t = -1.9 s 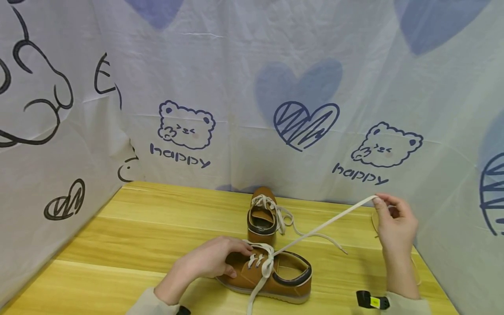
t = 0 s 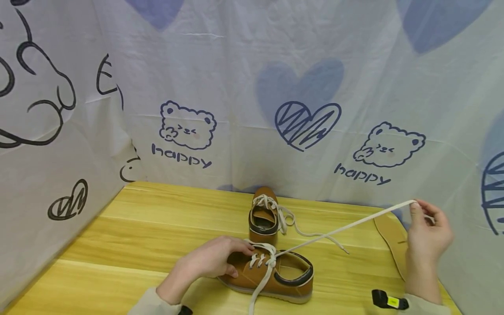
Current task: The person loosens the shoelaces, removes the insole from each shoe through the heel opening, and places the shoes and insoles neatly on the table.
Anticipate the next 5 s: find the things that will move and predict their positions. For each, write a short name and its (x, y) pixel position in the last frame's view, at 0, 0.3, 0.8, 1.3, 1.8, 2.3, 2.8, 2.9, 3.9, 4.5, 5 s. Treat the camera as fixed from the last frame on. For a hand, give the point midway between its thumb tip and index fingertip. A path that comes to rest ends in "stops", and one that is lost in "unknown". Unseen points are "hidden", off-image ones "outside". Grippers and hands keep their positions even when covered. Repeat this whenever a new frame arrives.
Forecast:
white shoelace: (280, 254) (280, 254) (281, 255) (280, 255) (279, 256) (276, 256) (274, 256) (274, 256) (265, 258) stops
right hand: (405, 198) (410, 200) (417, 202) unknown

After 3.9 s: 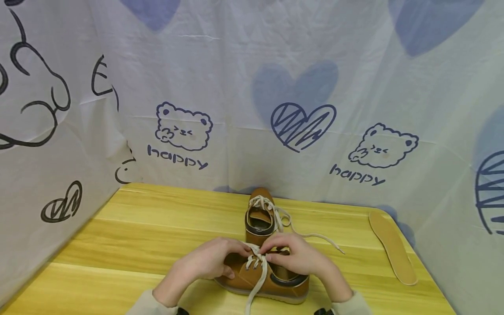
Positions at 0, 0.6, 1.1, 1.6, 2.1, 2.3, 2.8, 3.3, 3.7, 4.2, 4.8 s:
right hand: (260, 250) (261, 250) (262, 246) (264, 242) (262, 249) (263, 249) (266, 240) (262, 242) (264, 243) (268, 236) (263, 242)

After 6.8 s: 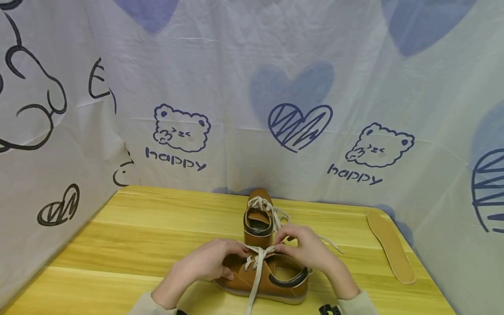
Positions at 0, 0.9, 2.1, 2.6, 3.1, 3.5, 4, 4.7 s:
right hand: (272, 242) (273, 238) (287, 237) (284, 238) (272, 247) (275, 245) (291, 239) (277, 240)

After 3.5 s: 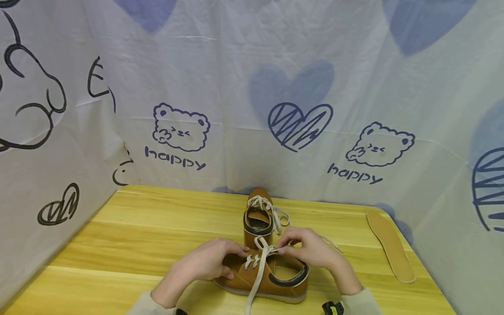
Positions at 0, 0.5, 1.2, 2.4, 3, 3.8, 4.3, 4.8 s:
right hand: (274, 245) (290, 239) (277, 240) (295, 245) (282, 242) (277, 243) (289, 238) (303, 247)

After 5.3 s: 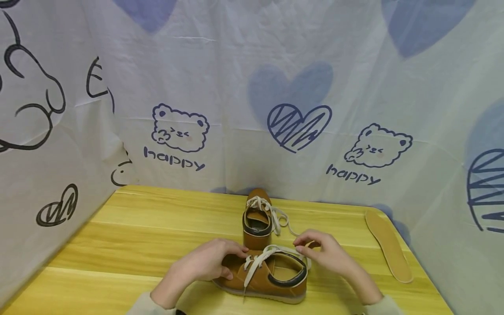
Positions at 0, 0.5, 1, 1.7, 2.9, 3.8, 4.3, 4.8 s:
white shoelace: (270, 250) (265, 253) (266, 254) (275, 251) (268, 253) (278, 251) stops
right hand: (291, 243) (274, 248) (279, 246) (299, 248) (274, 246) (295, 238) (307, 243) (292, 242)

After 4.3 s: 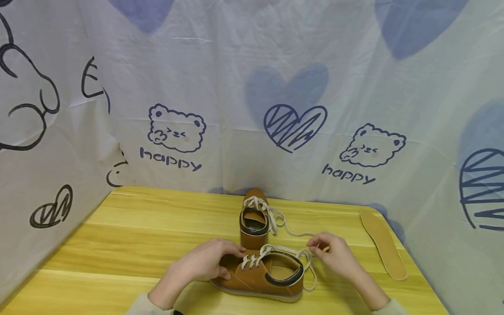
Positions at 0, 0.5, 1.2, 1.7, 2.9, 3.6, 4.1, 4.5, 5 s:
brown leather shoe: (257, 276) (258, 276) (254, 277) (236, 267) (224, 266) (225, 266) (225, 267) (224, 266) (229, 267)
white shoelace: (278, 250) (276, 249) (263, 253) (241, 252) (226, 249) (225, 244) (229, 244) (240, 249) (240, 249)
left hand: (237, 261) (237, 261) (229, 255) (223, 262) (199, 262) (206, 261) (207, 243) (210, 241) (209, 251)
right hand: (304, 242) (289, 241) (274, 255) (254, 259) (249, 256) (246, 256) (239, 259) (234, 283) (250, 281)

